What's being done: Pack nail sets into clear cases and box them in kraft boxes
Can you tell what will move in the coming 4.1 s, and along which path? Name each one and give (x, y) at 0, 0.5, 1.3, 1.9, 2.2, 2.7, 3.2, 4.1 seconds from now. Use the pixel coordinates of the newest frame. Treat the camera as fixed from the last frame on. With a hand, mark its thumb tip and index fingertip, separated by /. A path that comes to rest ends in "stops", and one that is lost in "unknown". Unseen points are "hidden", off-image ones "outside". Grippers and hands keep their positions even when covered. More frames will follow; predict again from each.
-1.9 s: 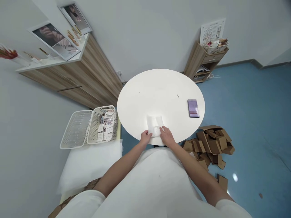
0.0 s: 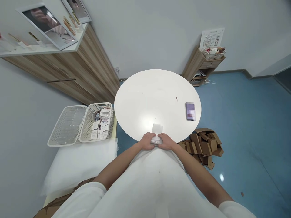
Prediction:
white foam-wrapped nail case: (157, 134) (157, 130) (158, 129) (157, 130) (157, 131) (140, 125) (124, 114) (124, 113)
left hand: (154, 146)/(157, 136) (154, 133)/(153, 130) (154, 134)/(153, 128) (155, 135)/(149, 131) (155, 136)/(152, 132) (138, 130)/(135, 127) (123, 121)/(121, 117) (133, 137)/(132, 134)
right hand: (159, 145)/(157, 137) (160, 130)/(160, 131) (160, 140)/(162, 131) (162, 138)/(162, 129) (161, 137)/(160, 130) (143, 131)/(144, 124) (125, 121)/(128, 114) (137, 131)/(138, 124)

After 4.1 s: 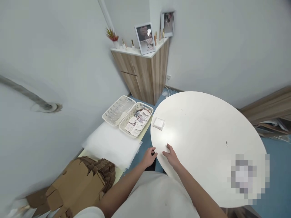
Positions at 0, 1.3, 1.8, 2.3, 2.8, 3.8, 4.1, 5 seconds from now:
kraft cardboard mailer box: hidden (100, 186) (100, 186) (92, 192) (85, 189) (92, 185) (104, 179) (163, 158)
left hand: (157, 154)/(156, 149) (90, 215)/(84, 204) outside/(86, 207) outside outside outside (89, 207)/(75, 201) (133, 173)/(132, 163)
right hand: (164, 152)/(167, 144) (98, 212)/(97, 200) (93, 202)/(98, 183) outside (77, 208)/(90, 179) (79, 205)/(90, 195) (96, 199)/(104, 192) (194, 179)/(192, 183)

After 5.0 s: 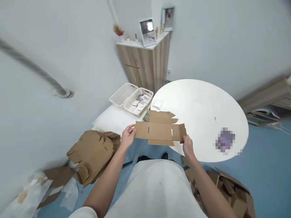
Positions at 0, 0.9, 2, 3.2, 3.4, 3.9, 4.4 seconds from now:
kraft cardboard mailer box: (161, 128) (179, 130) (179, 131) (177, 134) stops
left hand: (137, 129)/(135, 126) (164, 122)/(163, 120) (170, 134)/(177, 131) (167, 142)/(176, 129) (163, 137)/(166, 122) (161, 135)/(167, 125) (158, 132)/(165, 126)
right hand: (184, 136)/(182, 140) (195, 147)/(197, 143) (196, 122)/(198, 122) (174, 147)/(182, 133) (174, 147)/(182, 133) (176, 148)/(181, 133) (176, 149)/(182, 133)

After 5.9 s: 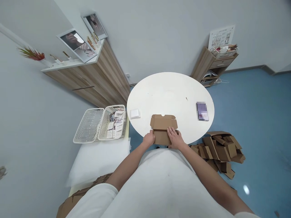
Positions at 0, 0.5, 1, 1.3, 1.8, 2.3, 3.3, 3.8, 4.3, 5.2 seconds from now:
kraft cardboard mailer box: (163, 130) (164, 130) (166, 130) (168, 129) (166, 129) (165, 128) (169, 131) (174, 122) (173, 118) (175, 116)
left hand: (154, 135)/(153, 134) (159, 146)/(154, 128) (161, 147)/(158, 127) (162, 147)/(159, 127) (163, 147)/(159, 127) (164, 147)/(158, 127) (166, 147)/(153, 131) (171, 139)/(164, 127) unknown
right hand: (170, 148)/(167, 129) (171, 147)/(167, 129) (176, 142)/(182, 129) (186, 140)/(187, 129) (182, 142)/(177, 131) (179, 136)/(177, 129) (177, 139)/(180, 136) (182, 133)/(183, 129) (183, 129)/(185, 124) (139, 121)/(142, 117)

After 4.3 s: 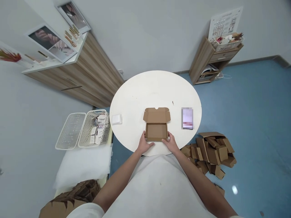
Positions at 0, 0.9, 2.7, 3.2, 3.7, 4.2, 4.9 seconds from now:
white foam-wrapped nail case: (117, 119) (117, 119) (157, 129) (156, 128) (156, 128) (156, 128) hidden
kraft cardboard mailer box: (156, 125) (157, 124) (157, 124) (157, 124) (157, 124) (157, 124) (160, 130)
right hand: (163, 139)/(168, 132) (117, 130)/(123, 124) (158, 140)/(159, 130) (170, 125)/(169, 121) (171, 112)/(166, 117) (176, 115)/(167, 116) (170, 139)/(172, 124)

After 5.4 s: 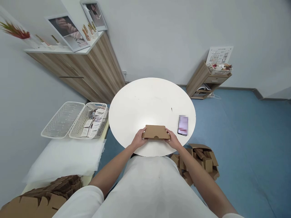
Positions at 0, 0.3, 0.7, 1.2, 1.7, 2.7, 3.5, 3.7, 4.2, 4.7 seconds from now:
left hand: (148, 138)/(147, 127) (147, 134)/(146, 128) (148, 129)/(146, 125) (148, 129)/(145, 126) (148, 129)/(146, 125) (149, 129)/(147, 125) stops
right hand: (165, 140)/(165, 128) (165, 135)/(162, 130) (164, 128)/(163, 126) (165, 127)/(166, 132) (165, 126)/(166, 132) (166, 130)/(166, 132) (166, 132)/(166, 132) stops

